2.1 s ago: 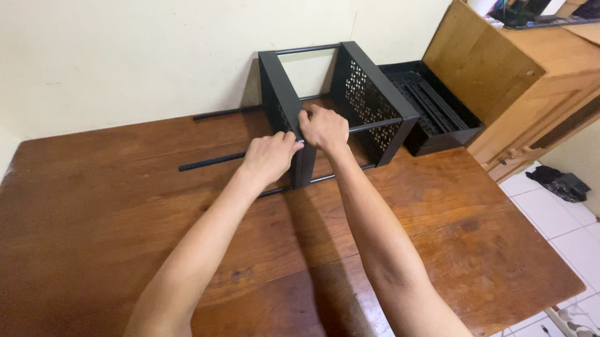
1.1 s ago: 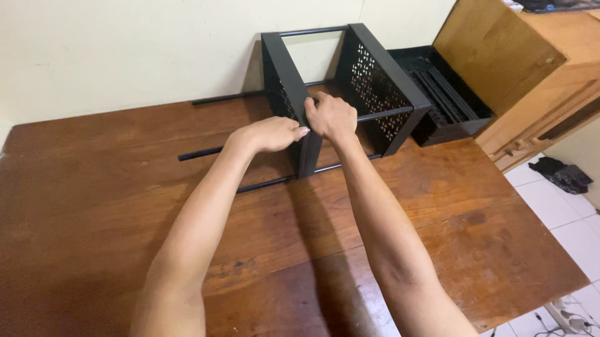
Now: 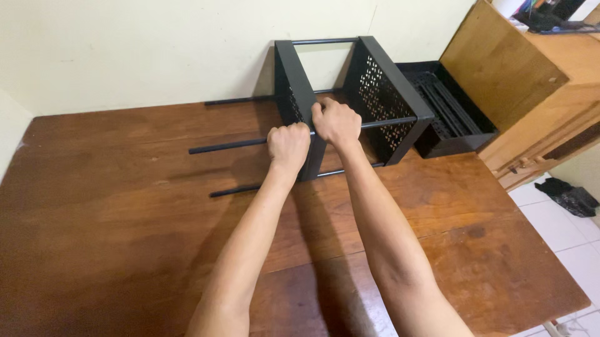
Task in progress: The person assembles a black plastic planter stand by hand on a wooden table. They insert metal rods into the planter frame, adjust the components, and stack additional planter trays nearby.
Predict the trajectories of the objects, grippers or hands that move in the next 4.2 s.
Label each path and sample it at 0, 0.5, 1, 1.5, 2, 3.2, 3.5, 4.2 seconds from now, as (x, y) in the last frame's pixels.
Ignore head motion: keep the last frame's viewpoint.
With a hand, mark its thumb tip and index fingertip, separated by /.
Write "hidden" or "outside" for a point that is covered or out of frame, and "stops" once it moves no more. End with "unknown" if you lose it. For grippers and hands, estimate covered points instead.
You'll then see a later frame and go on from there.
black plastic planter stand: (342, 103) (341, 104) (346, 110) (348, 112) (337, 110) (331, 124) (335, 122) (338, 126)
black metal rod: (250, 142) (251, 142) (252, 142) (251, 141) (255, 155) (286, 199) (296, 194) (296, 195)
left hand: (298, 134)/(297, 138) (300, 141)/(299, 138) (299, 131)/(298, 136) (297, 147)/(297, 142) (313, 150)/(303, 145) (344, 158)/(336, 173) (344, 165)/(334, 168) (353, 164)/(338, 168)
right hand: (316, 104)/(319, 108) (316, 103)/(322, 107) (317, 117)/(322, 114) (319, 137)/(332, 131) (336, 132)/(350, 115) (364, 144)/(364, 136) stops

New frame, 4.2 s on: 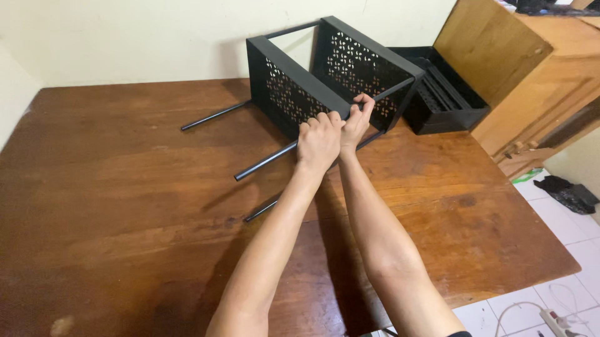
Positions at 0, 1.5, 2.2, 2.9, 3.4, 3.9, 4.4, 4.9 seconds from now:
black plastic planter stand: (330, 91) (323, 90) (324, 88) (310, 95) (259, 114) (222, 135) (201, 139) (195, 135)
black metal rod: (289, 148) (287, 151) (288, 153) (299, 175) (299, 175) (368, 178) (365, 138) (360, 131)
left hand: (343, 122)/(329, 126) (342, 125)/(325, 129) (343, 124)/(326, 130) (318, 125)/(313, 100) (342, 135)/(321, 116) (329, 124)/(319, 96) (311, 111)/(309, 89) (311, 112)/(310, 92)
right hand: (357, 108)/(356, 102) (356, 109)/(354, 103) (357, 109)/(355, 103) (353, 117)/(351, 110) (345, 109)/(350, 94) (331, 130)/(334, 142) (316, 107)/(322, 108) (311, 98)/(313, 114)

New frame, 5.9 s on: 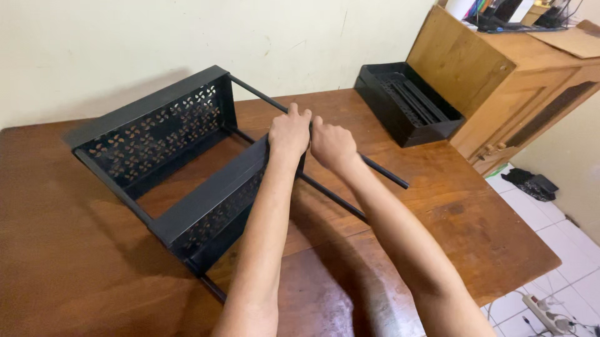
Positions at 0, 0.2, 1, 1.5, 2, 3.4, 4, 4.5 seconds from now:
black metal rod: (362, 157) (358, 156) (357, 157) (360, 155) (360, 153) (348, 152) (352, 157) (355, 157)
left hand: (306, 132)/(303, 116) (303, 124)/(302, 115) (299, 125)/(299, 117) (302, 123)/(299, 115) (304, 128)/(301, 114) (295, 129)/(288, 112) (300, 130)/(293, 112) (306, 134)/(296, 113)
right hand: (315, 131)/(320, 127) (318, 134)/(322, 130) (312, 132)/(316, 130) (314, 131)/(318, 129) (310, 127)/(313, 134) (304, 133)/(308, 143) (310, 132)/(314, 143) (313, 133)/(314, 147)

